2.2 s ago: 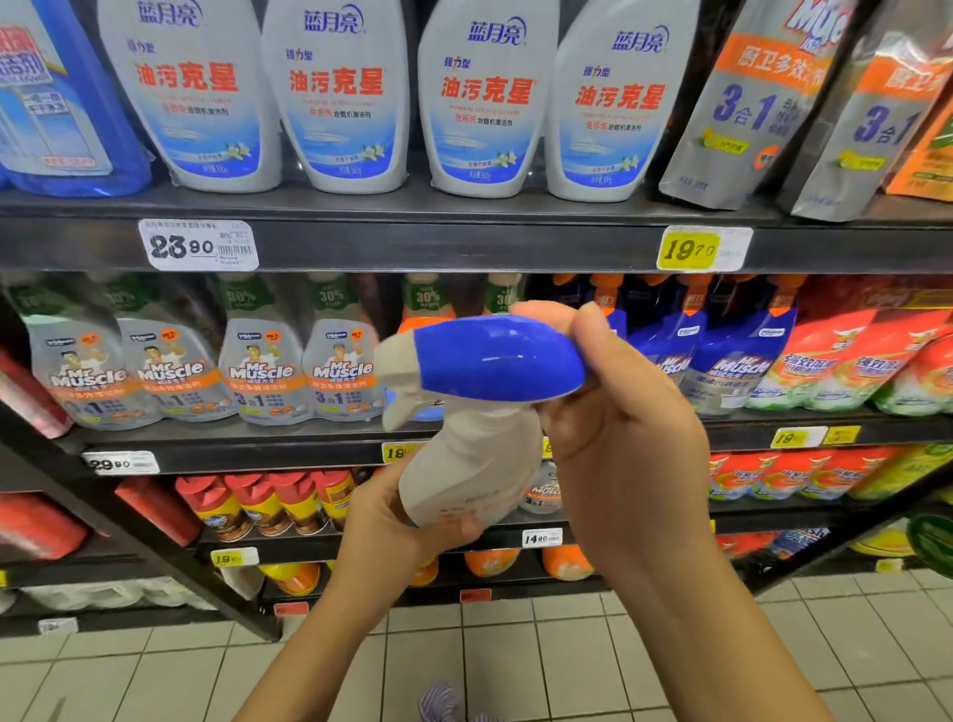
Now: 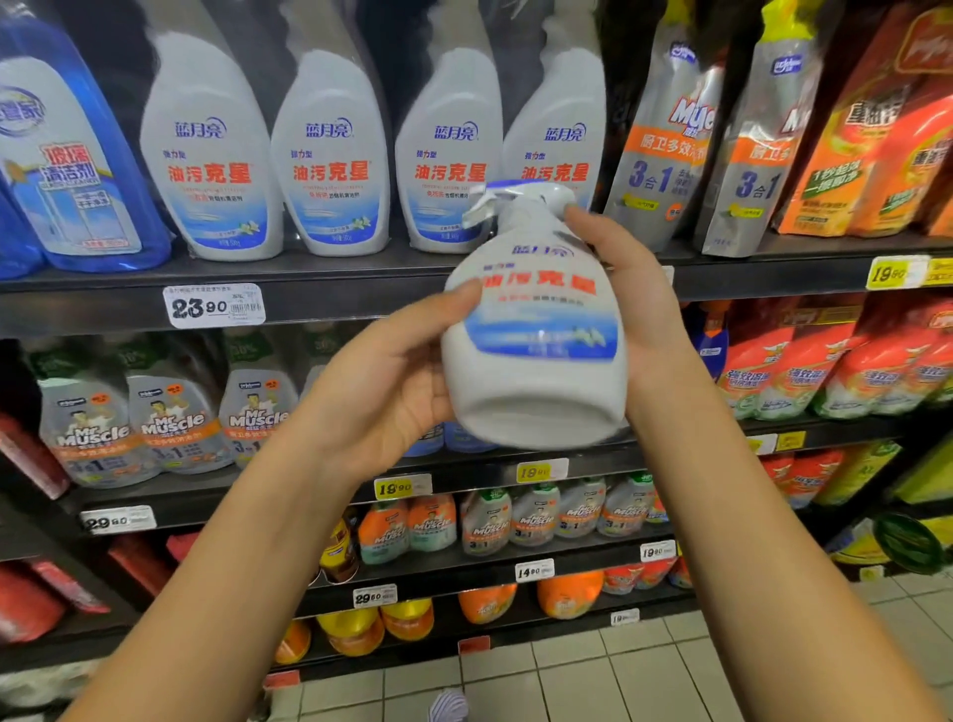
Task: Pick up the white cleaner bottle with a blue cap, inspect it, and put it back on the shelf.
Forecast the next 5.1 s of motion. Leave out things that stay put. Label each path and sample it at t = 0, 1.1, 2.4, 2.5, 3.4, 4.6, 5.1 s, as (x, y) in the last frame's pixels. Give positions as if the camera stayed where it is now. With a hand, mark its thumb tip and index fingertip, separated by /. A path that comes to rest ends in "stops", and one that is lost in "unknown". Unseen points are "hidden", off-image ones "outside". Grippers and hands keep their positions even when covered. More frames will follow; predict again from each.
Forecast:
white spray bottle with blue cap: (533, 305) (517, 352) (473, 338) (463, 333) (518, 232) outside outside
left hand: (471, 305)/(521, 304) (530, 468)/(516, 385) (440, 365)/(515, 340) (439, 378)/(512, 343) (525, 341)/(491, 260) outside outside
right hand: (548, 224)/(486, 243) (528, 251)/(504, 242) (490, 266)/(454, 240) (459, 294)/(441, 239) (544, 176)/(512, 160) outside outside

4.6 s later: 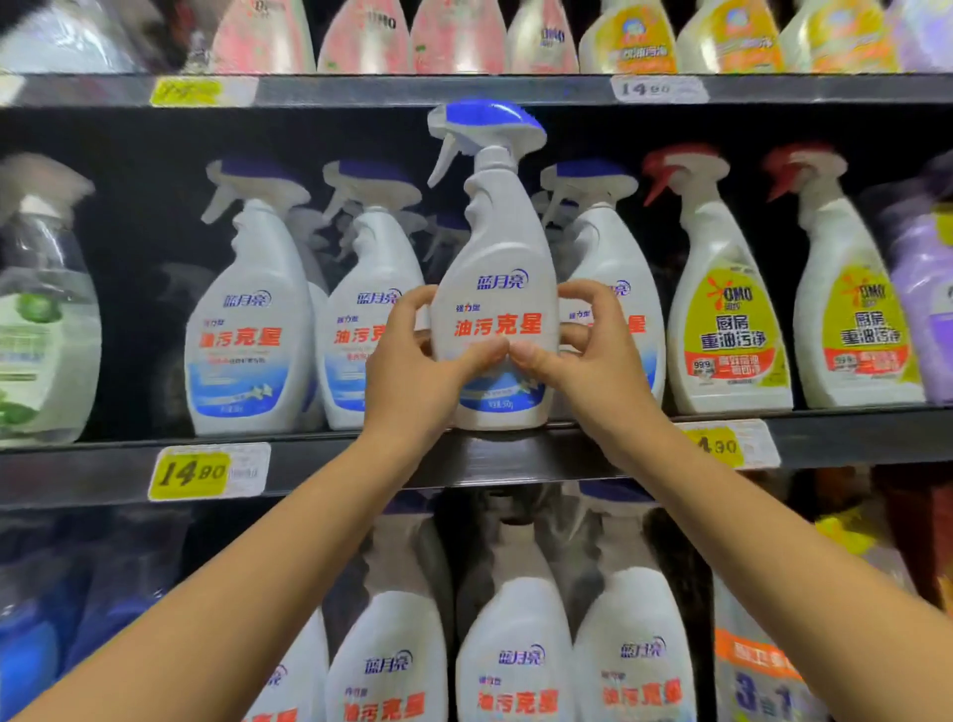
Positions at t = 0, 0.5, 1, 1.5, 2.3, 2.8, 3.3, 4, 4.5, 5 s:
white spray bottle with blue cap: (499, 283) (491, 297) (484, 299) (482, 306) (482, 306) (482, 306) hidden hidden hidden hidden
white spray bottle with blue cap: (614, 283) (614, 283) (614, 283) (607, 297) (641, 274) (720, 579) outside outside hidden outside
left hand: (502, 338)/(451, 293) (481, 360)/(427, 300) (418, 371)/(372, 303) (434, 379)/(400, 328) (407, 387)/(392, 336) (643, 700)/(611, 585) outside unknown
right hand: (508, 345)/(545, 296) (501, 346)/(530, 310) (494, 345)/(536, 308) (607, 308)/(674, 246) (628, 294)/(679, 262) (712, 613)/(725, 518) outside outside unknown

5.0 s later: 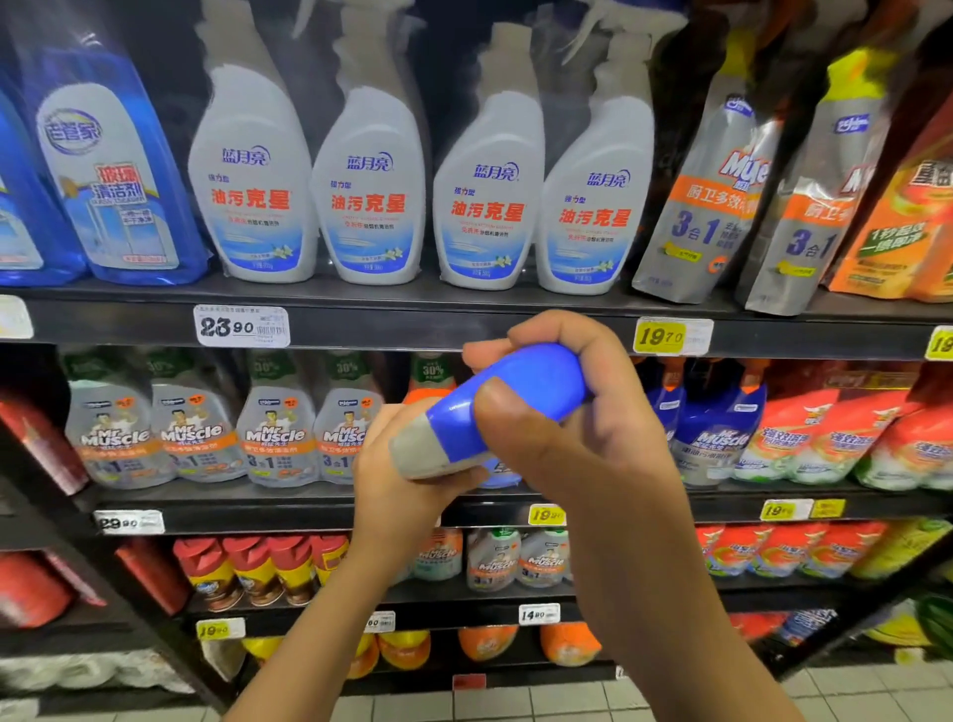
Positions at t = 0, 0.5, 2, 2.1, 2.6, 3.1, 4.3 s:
white spray bottle with blue cap: (454, 432) (532, 452) (536, 456) (536, 442) (564, 408) (628, 349) (585, 404)
left hand: (466, 466)/(450, 439) (534, 571)/(536, 490) (567, 540)/(546, 476) (577, 520)/(552, 464) (491, 416)/(513, 409) (584, 310)/(614, 332) (612, 535)/(573, 406)
right hand: (483, 424)/(501, 356) (619, 255)/(578, 257) (555, 316)/(518, 331) (545, 319)/(512, 340) (566, 325)/(527, 339) (626, 315)/(613, 333) (609, 351)/(590, 306)

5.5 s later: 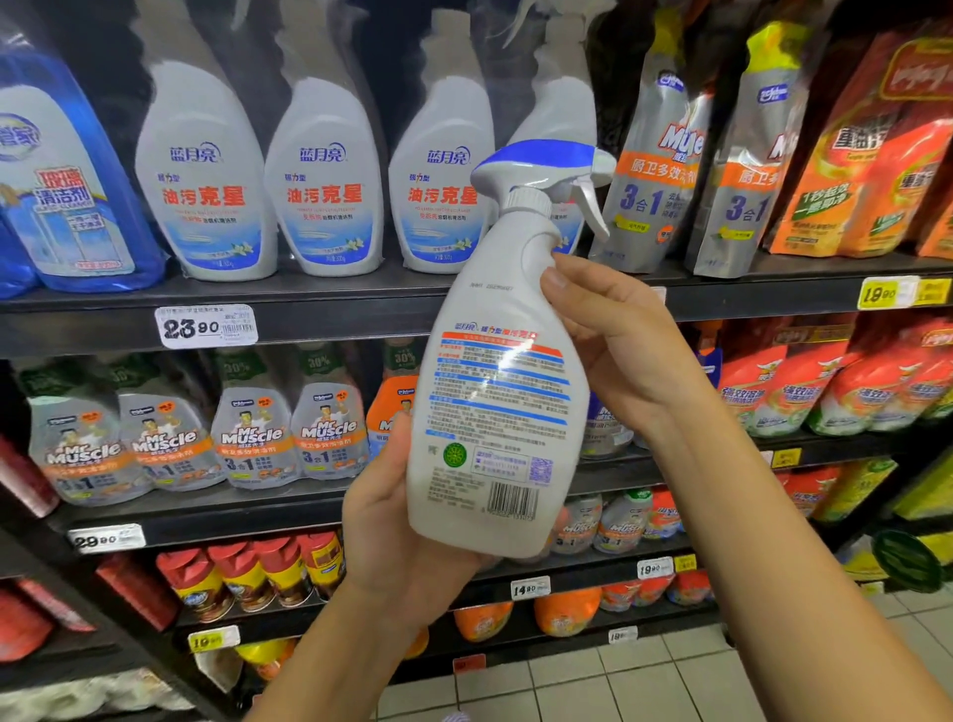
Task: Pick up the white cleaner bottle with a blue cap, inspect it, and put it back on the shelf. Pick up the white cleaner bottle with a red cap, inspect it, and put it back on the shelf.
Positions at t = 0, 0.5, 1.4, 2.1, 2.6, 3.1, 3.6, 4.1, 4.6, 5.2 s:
white spray bottle with blue cap: (503, 372) (534, 344) (523, 204) outside outside outside outside outside outside outside
left hand: (423, 414)/(500, 393) (464, 397)/(520, 382) (520, 319)/(512, 297) outside outside outside outside outside outside outside
right hand: (543, 286)/(523, 269) (562, 226)/(502, 226) (547, 90)/(529, 66) outside outside outside outside outside outside outside

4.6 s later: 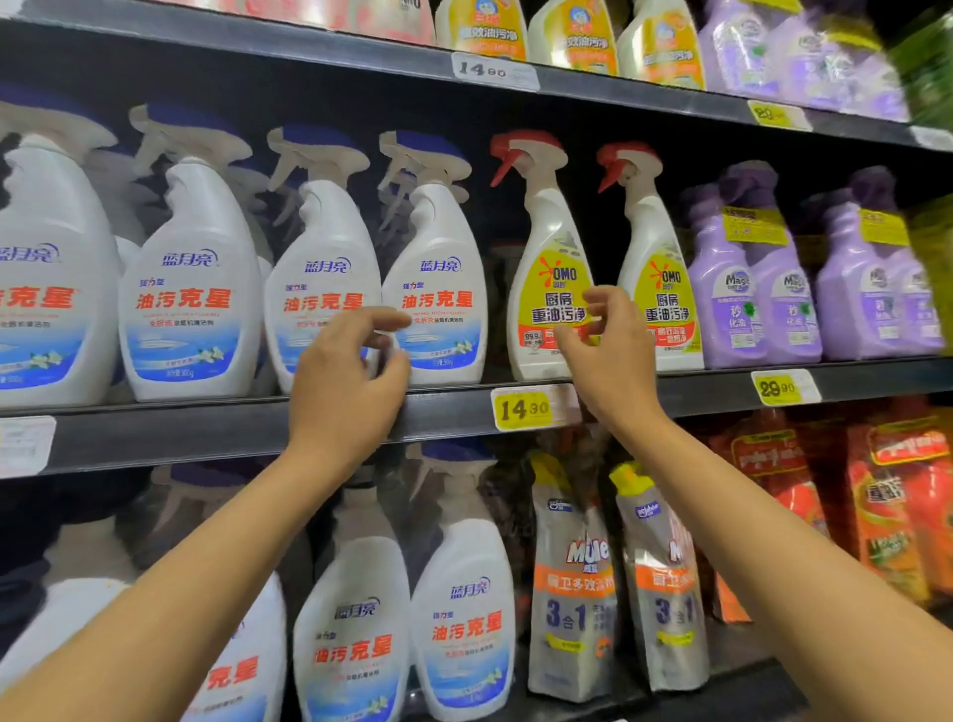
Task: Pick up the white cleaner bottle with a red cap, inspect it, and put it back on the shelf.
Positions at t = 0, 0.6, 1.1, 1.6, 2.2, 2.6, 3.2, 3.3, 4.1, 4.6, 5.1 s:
white OMO spray bottle with red cap: (549, 271) (563, 275) (615, 259) (674, 478) (752, 708) outside outside outside outside outside outside
left hand: (395, 349)/(407, 321) (559, 352)/(519, 318) (578, 322)/(552, 282) (658, 576)/(598, 492) outside/(676, 717) outside outside outside outside outside outside
right hand: (556, 323)/(582, 294) (560, 328)/(577, 294) (621, 304)/(638, 277) (686, 547)/(668, 472) outside/(729, 670) (743, 589)/(702, 598) outside/(752, 681) outside/(763, 680) outside/(777, 673) outside (776, 664)/(743, 691)

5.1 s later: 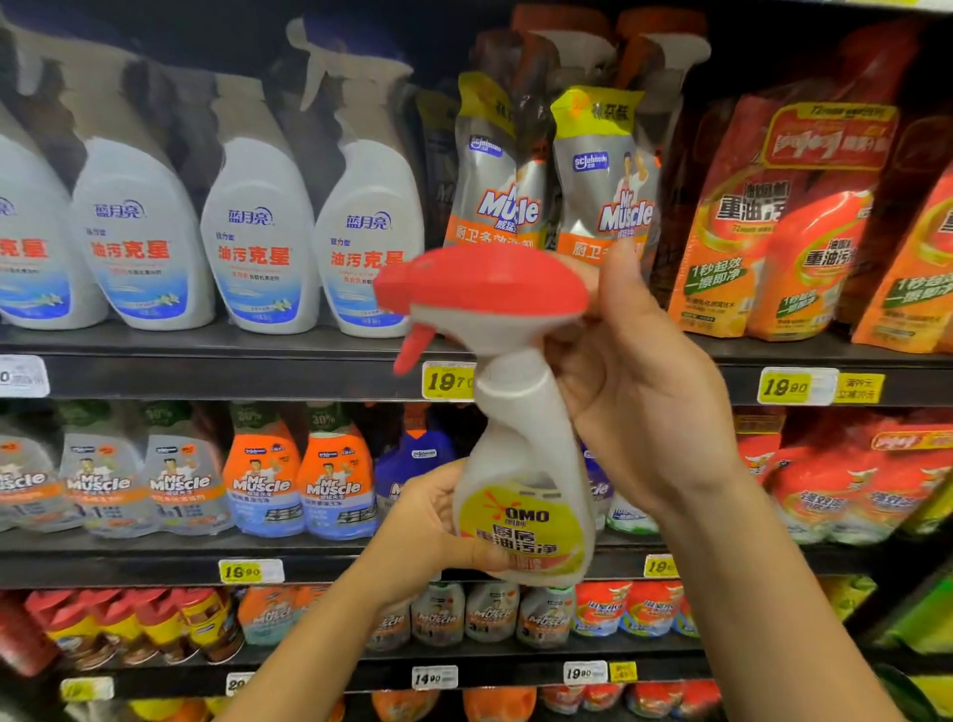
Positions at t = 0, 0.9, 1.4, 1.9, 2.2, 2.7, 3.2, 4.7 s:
white OMO spray bottle with red cap: (521, 462) (560, 433) (554, 431) (548, 428) (515, 446) (519, 390) (511, 407) (499, 467)
left hand: (521, 564)/(521, 481) (500, 480)/(512, 481) unknown
right hand: (572, 258)/(504, 267) (548, 268)/(498, 279) unknown

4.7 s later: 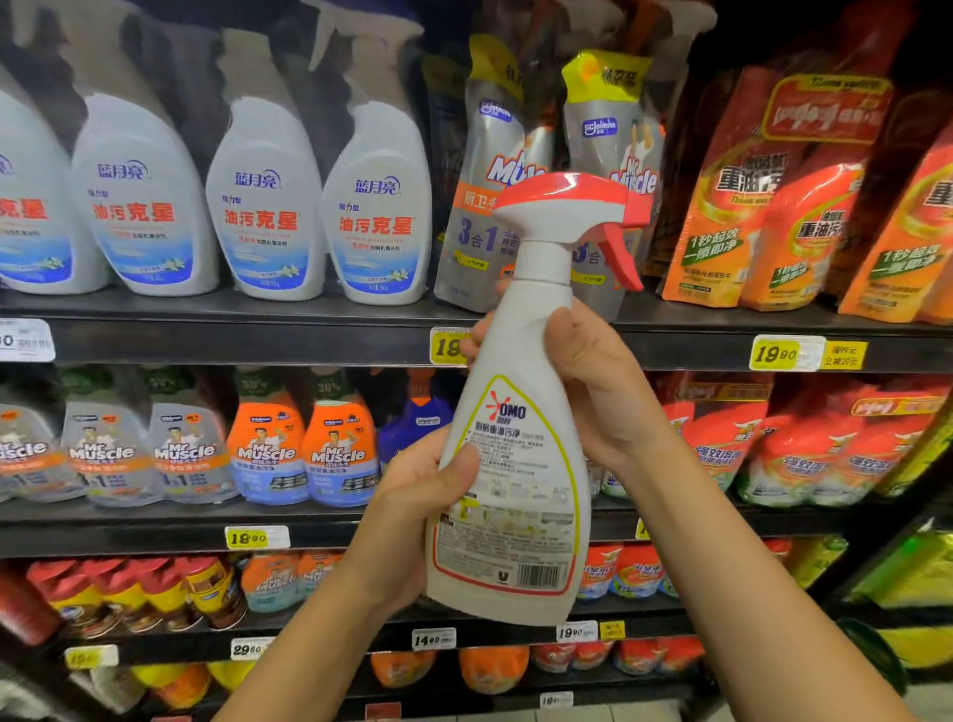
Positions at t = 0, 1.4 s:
white OMO spray bottle with red cap: (517, 417) (533, 126)
left hand: (494, 458)/(517, 438) (520, 249)/(506, 159)
right hand: (545, 308)/(494, 297) (531, 245)/(544, 168)

